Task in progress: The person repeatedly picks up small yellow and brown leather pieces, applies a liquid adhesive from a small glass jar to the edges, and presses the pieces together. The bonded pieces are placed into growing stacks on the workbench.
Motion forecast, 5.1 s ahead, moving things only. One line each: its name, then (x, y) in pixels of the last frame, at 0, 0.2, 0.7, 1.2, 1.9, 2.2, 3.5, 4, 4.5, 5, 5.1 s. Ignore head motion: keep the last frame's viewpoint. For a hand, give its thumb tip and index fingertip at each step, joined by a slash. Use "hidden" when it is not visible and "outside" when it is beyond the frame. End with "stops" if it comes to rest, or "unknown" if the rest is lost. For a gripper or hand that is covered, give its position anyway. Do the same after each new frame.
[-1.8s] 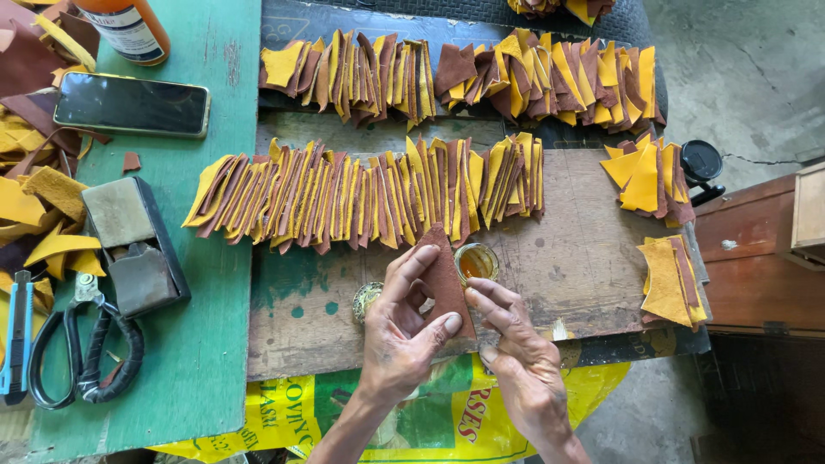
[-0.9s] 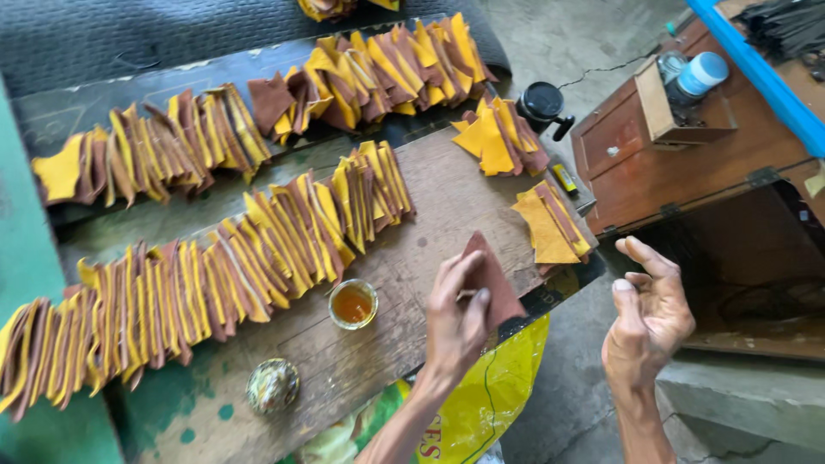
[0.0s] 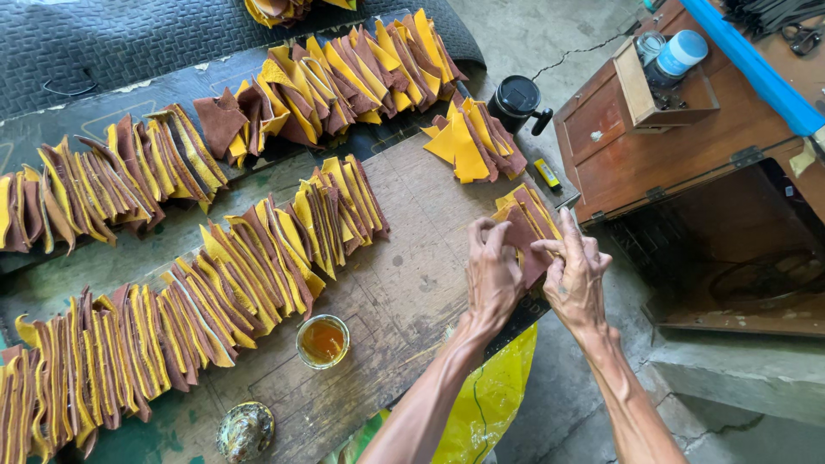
yellow leather piece: (465, 151) (465, 151) (465, 151) (461, 150) (498, 165) (502, 259) (519, 259) (394, 423) (292, 423) stops
left hand: (512, 256)/(511, 227) (519, 281)/(529, 246) (501, 313)/(519, 274) (468, 327)/(485, 290) (457, 269)/(460, 236) (491, 256)/(480, 226) (411, 417)/(409, 394) outside outside/(252, 432) stops
right hand: (559, 259)/(566, 209) (559, 260)/(567, 208) (482, 157)/(492, 103) (462, 151)/(481, 96) (503, 158)/(513, 116) (507, 246)/(492, 219) (534, 280)/(550, 228) (351, 441)/(317, 358) (350, 379)/(307, 384) (347, 366)/(311, 381) (347, 366)/(315, 384)

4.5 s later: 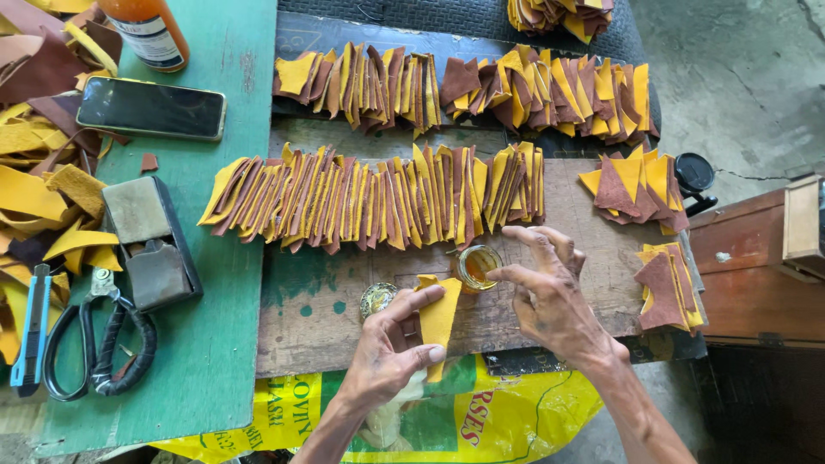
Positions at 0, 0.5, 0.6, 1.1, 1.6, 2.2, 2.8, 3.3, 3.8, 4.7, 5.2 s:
yellow leather piece: (438, 316) (440, 317) (440, 318) (451, 315) (452, 313) (449, 305) (461, 316) (460, 314) (447, 300) stops
left hand: (450, 352)/(445, 292) (446, 354)/(442, 291) (448, 355)/(442, 291) (461, 358)/(448, 285) (461, 355)/(448, 284) (462, 346)/(444, 274) (470, 357)/(457, 284) (469, 356)/(456, 284) (461, 341)/(443, 269) stops
right hand: (522, 296)/(494, 281) (518, 287)/(488, 284) (519, 287)/(490, 288) (473, 327)/(477, 279) (473, 336)/(474, 291) (474, 349)/(469, 309) (492, 324)/(488, 271) (485, 330)/(486, 269) (478, 361)/(468, 310) (481, 360)/(471, 316) (479, 362)/(476, 323)

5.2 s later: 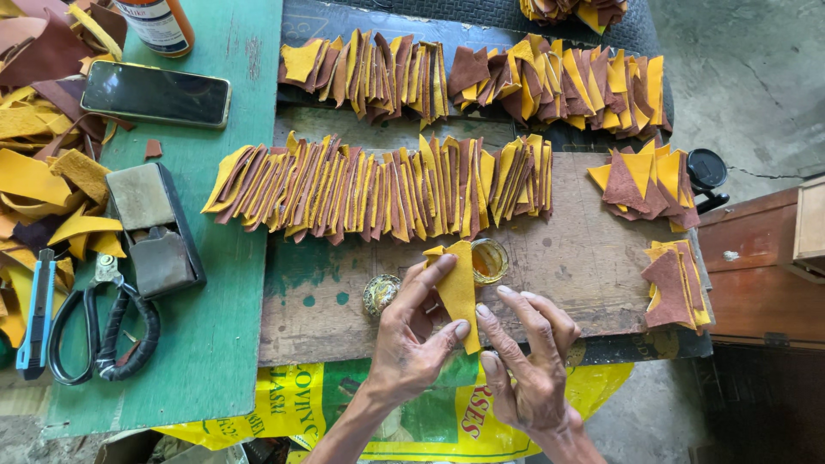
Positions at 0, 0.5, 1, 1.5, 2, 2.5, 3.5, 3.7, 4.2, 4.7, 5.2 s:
yellow leather piece: (458, 287) (457, 280) (453, 278) (442, 269) (444, 272) (441, 273) (568, 291) (594, 291) (637, 311) (643, 313) (646, 326)
left hand: (470, 325)/(453, 255) (468, 320)/(450, 248) (466, 315)/(445, 245) (459, 307)/(433, 238) (459, 310)/(432, 240) (452, 308)/(433, 241) (572, 329)/(569, 269) (594, 309)/(589, 272) (621, 292)/(619, 280) (623, 287)/(622, 278) (641, 311)/(653, 303)
right hand: (487, 351)/(484, 312) (516, 350)/(485, 305) (507, 355)/(479, 307) (493, 361)/(475, 310) (484, 358)/(472, 313) (483, 366)/(475, 327) (580, 345)/(614, 298) (599, 345)/(639, 308) (656, 355)/(689, 324) (671, 360)/(693, 328) (675, 342)/(713, 315)

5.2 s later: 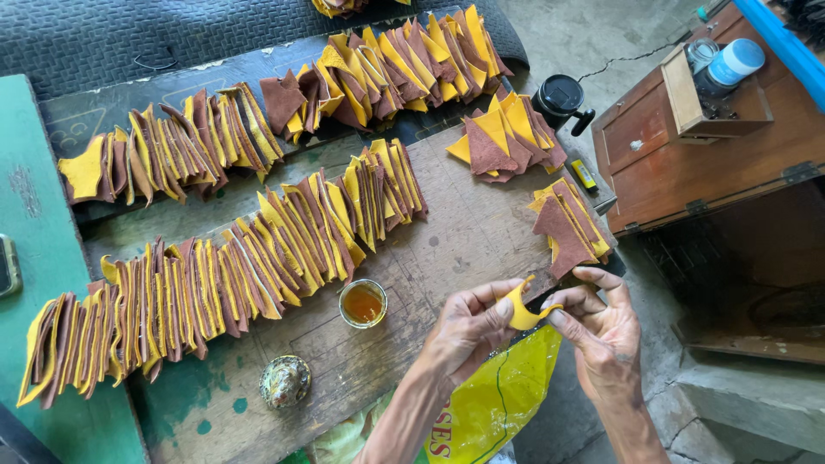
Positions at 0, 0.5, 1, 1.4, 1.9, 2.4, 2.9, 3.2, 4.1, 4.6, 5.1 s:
yellow leather piece: (523, 312) (506, 299) (506, 295) (522, 294) (556, 230) (561, 226) (553, 217) (554, 216) (555, 227) (531, 241) (498, 256)
left hand: (508, 304)/(524, 284) (498, 295)/(508, 278) (487, 290)/(501, 287) (500, 293)/(509, 288) (537, 227)/(529, 212) (543, 220)/(536, 209) (536, 214)/(526, 210) (538, 227)/(526, 216) (529, 229)/(520, 214) (537, 250)/(504, 223) (509, 262)/(488, 242)
right hand: (554, 316)/(579, 273) (532, 301)/(567, 268) (539, 307)/(567, 271) (559, 318)/(564, 277) (583, 263)/(622, 242) (589, 257)/(627, 233) (568, 242)/(585, 192) (570, 242)/(589, 192) (592, 247)/(622, 214) (573, 275)/(616, 231) (540, 281)/(586, 249)

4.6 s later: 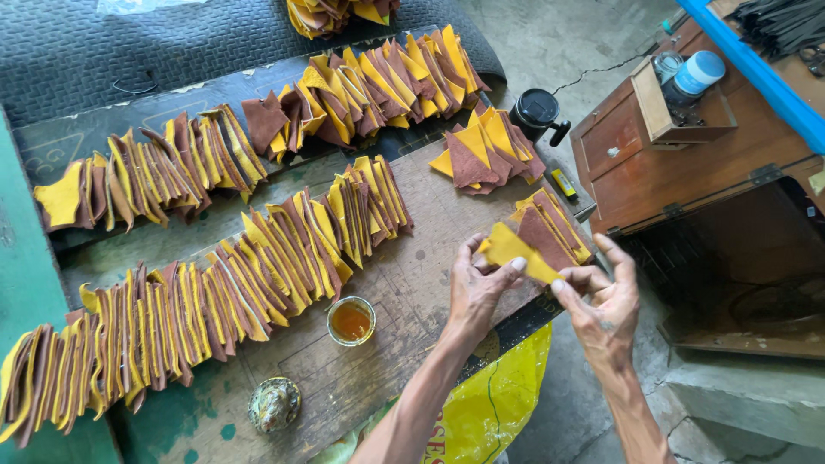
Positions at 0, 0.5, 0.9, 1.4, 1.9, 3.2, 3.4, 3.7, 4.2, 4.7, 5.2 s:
yellow leather piece: (514, 253) (482, 269) (479, 268) (479, 263) (477, 260) (477, 258) (476, 256) (477, 257) (488, 258) (544, 246) (543, 268)
left hand: (520, 261)/(487, 235) (493, 275)/(472, 255) (492, 276)/(476, 257) (497, 274)/(481, 260) (488, 266)/(473, 255) (495, 269)/(476, 258) (492, 271)/(475, 260) (493, 271)/(477, 259) (496, 269)/(484, 248) (531, 245)/(521, 235) (530, 261)/(525, 250)
right hand: (556, 284)/(594, 240) (523, 292)/(565, 259) (506, 293)/(555, 253) (502, 290)/(544, 249) (499, 285)/(550, 248) (503, 278)/(533, 244) (501, 280)/(521, 247) (498, 281)/(519, 246) (513, 281)/(524, 241) (561, 270)/(584, 237) (559, 269)/(596, 219)

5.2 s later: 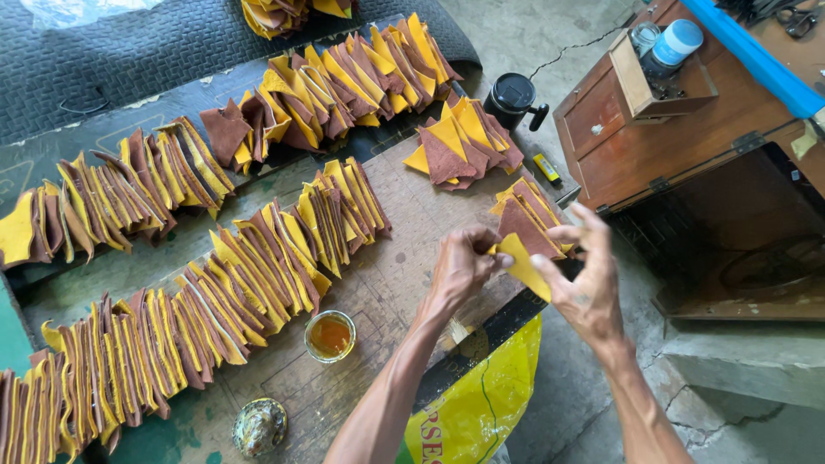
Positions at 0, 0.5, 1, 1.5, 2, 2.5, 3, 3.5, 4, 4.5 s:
yellow leather piece: (521, 264) (503, 286) (489, 287) (464, 295) (463, 301) (464, 299) (473, 310) (467, 308) (461, 306) (467, 310)
left hand: (508, 257)/(503, 245) (476, 263)/(473, 257) (479, 295)/(468, 267) (456, 309)/(447, 277) (441, 313)/(448, 294) (446, 305)/(450, 280) (451, 312)/(455, 287) (443, 301)/(434, 285) (452, 310)/(439, 287) (452, 310)/(453, 285)
right hand: (537, 265)/(571, 211) (500, 293)/(515, 222) (490, 301)/(499, 231) (468, 312)/(470, 243) (465, 314)/(463, 246) (466, 309)/(475, 242) (469, 313)/(480, 245) (465, 319)/(471, 247) (457, 312)/(467, 254) (457, 312)/(471, 254)

